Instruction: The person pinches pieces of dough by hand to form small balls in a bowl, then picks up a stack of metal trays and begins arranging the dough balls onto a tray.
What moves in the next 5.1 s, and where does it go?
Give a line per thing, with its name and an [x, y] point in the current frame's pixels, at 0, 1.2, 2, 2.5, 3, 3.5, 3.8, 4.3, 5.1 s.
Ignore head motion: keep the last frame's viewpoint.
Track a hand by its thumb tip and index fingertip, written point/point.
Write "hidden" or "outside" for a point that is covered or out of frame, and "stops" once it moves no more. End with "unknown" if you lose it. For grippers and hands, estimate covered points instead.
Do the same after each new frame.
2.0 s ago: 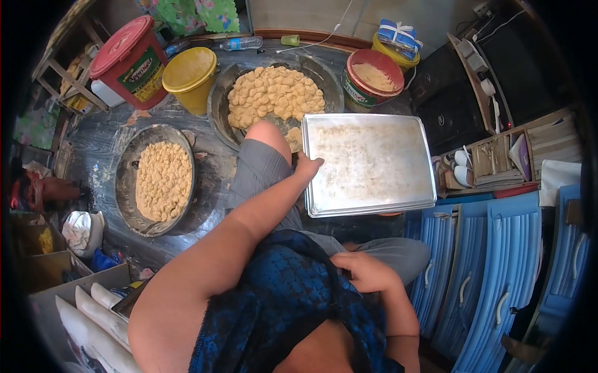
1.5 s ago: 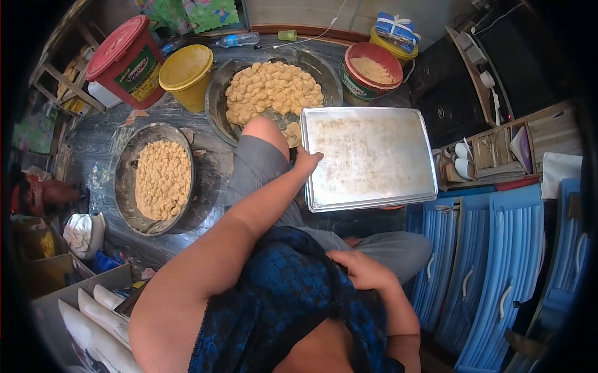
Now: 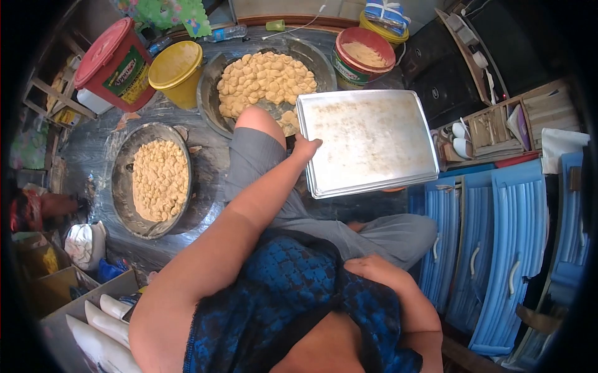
left hand: [321, 141]/[304, 136] [365, 84]/[358, 70] [385, 83]/[380, 82] [350, 108]/[340, 95] [322, 103]/[312, 90] [327, 94]/[316, 98] [334, 96]/[315, 99] [336, 95]/[319, 97] [302, 113]/[307, 123]
right hand: [353, 279]/[348, 274] [413, 136]/[414, 131] [409, 128]/[409, 123] [421, 144]/[423, 138] [419, 176]/[422, 175] [377, 177]/[372, 181] [375, 177]/[372, 181] [373, 178]/[375, 183] [425, 146]/[423, 154]

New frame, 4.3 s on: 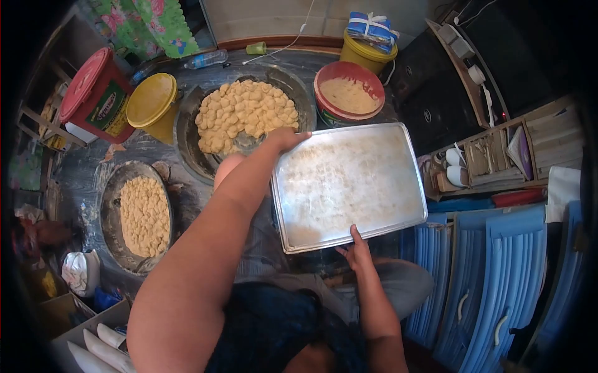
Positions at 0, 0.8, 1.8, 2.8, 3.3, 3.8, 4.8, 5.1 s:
left hand: [310, 136]/[294, 136] [275, 157]/[282, 165] [280, 147]/[283, 157] [283, 147]/[286, 157] stops
right hand: [352, 227]/[357, 227] [413, 185]/[412, 190] [412, 184]/[409, 196] [413, 174]/[414, 186] [412, 177]/[410, 187] [413, 176]/[409, 186] [412, 177]/[410, 188] [412, 177]/[412, 190]

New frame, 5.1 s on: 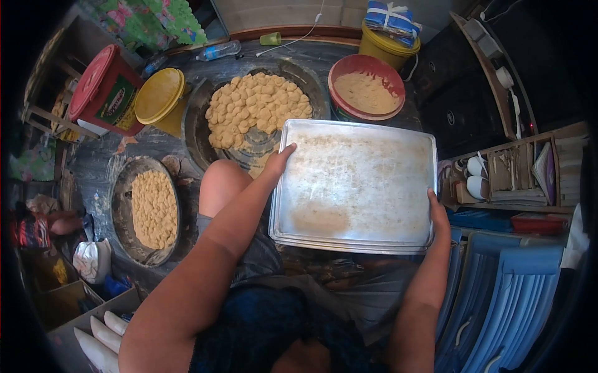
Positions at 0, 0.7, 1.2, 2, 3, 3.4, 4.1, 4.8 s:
stack of metal baking trays: [356, 186] [357, 185] [356, 185] [356, 186] [364, 171] [363, 127] [358, 92] [377, 89]
left hand: [294, 145]/[294, 154] [294, 145]/[294, 154] [294, 146]/[294, 154] [294, 145]/[293, 154] [290, 130]/[298, 140] [301, 83]/[305, 93] [295, 67]/[300, 80] [322, 80]/[301, 73]

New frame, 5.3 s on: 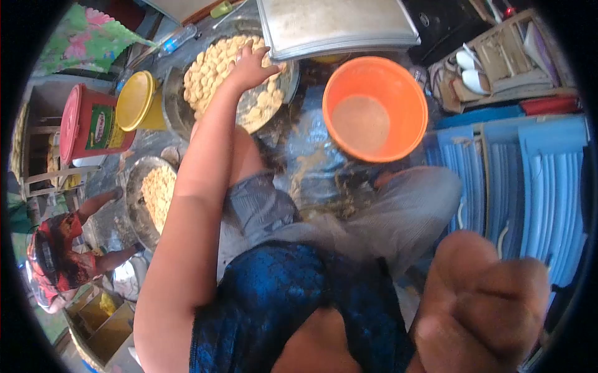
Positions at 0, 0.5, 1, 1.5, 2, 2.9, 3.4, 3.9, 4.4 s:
single metal baking tray: [336, 19] [336, 19] [336, 19] [336, 19] outside outside [373, 173] outside outside
left hand: [280, 71]/[267, 47] [283, 80]/[278, 57] [320, 59]/[329, 38] [321, 47]/[330, 31] [307, 31]/[285, 17] [283, 64]/[281, 69] [322, 120]/[323, 109] [269, 44]/[262, 40] [272, 35]/[259, 38]
right hand: [418, 340]/[430, 341] [421, 199]/[434, 185] [343, 190]/[339, 187] [313, 192]/[313, 194] [323, 164]/[318, 160] [349, 148]/[351, 130] [364, 140]/[364, 128] [361, 136]/[363, 124] [357, 132]/[355, 117]

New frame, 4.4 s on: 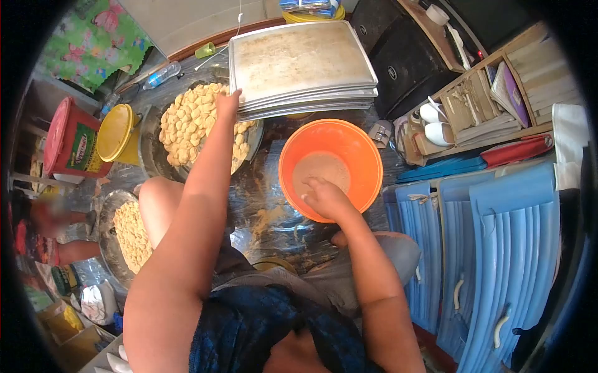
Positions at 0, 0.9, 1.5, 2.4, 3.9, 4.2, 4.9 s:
single metal baking tray: [302, 61] [301, 71] [324, 181] [321, 188] [315, 192] [312, 191] [309, 191]
left hand: [240, 90]/[229, 91] [240, 120]/[243, 121] [302, 270]/[298, 268] [276, 171]/[276, 172] [270, 174]/[273, 153] [215, 149]/[210, 138] [241, 267]/[240, 257]
right hand: [306, 196]/[306, 181] [312, 204]/[312, 187] [367, 194]/[400, 188] [370, 197]/[368, 200] [361, 213]/[389, 208] [348, 191]/[378, 174] [315, 198]/[323, 178]

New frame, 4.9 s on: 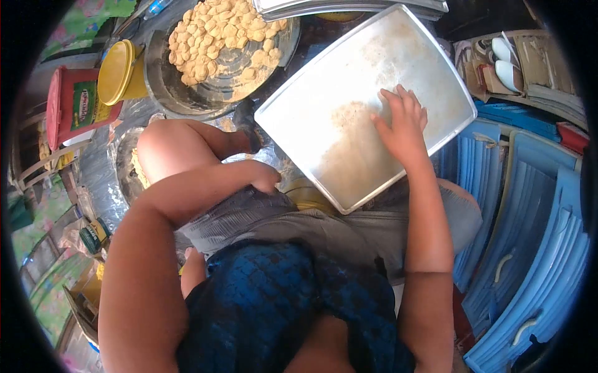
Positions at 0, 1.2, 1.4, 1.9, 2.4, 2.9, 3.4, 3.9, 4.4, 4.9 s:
single metal baking tray: [366, 107] [359, 99] [353, 100] [333, 71] [352, 66] [351, 66] [350, 64] [348, 63] [354, 66] [354, 65]
handful of dough balls: [262, 28] [262, 28] [262, 28] [262, 28] [266, 13] [263, 13] [263, 27] [273, 18] [265, 25] [277, 23]
left hand: [275, 197]/[274, 183] [272, 196]/[278, 182] [243, 169]/[252, 149] [191, 40]/[191, 33] [275, 16]/outside [267, 18]/outside [272, 40]/[265, 22] [274, 24]/[275, 4] [270, 30]/[272, 25] [276, 31]/[279, 12]
right hand: [376, 119]/[386, 94] [365, 115]/[374, 92] [333, 123]/[343, 96] [263, 82]/[275, 48] [304, 82]/[325, 55] [304, 83]/[324, 58] unknown

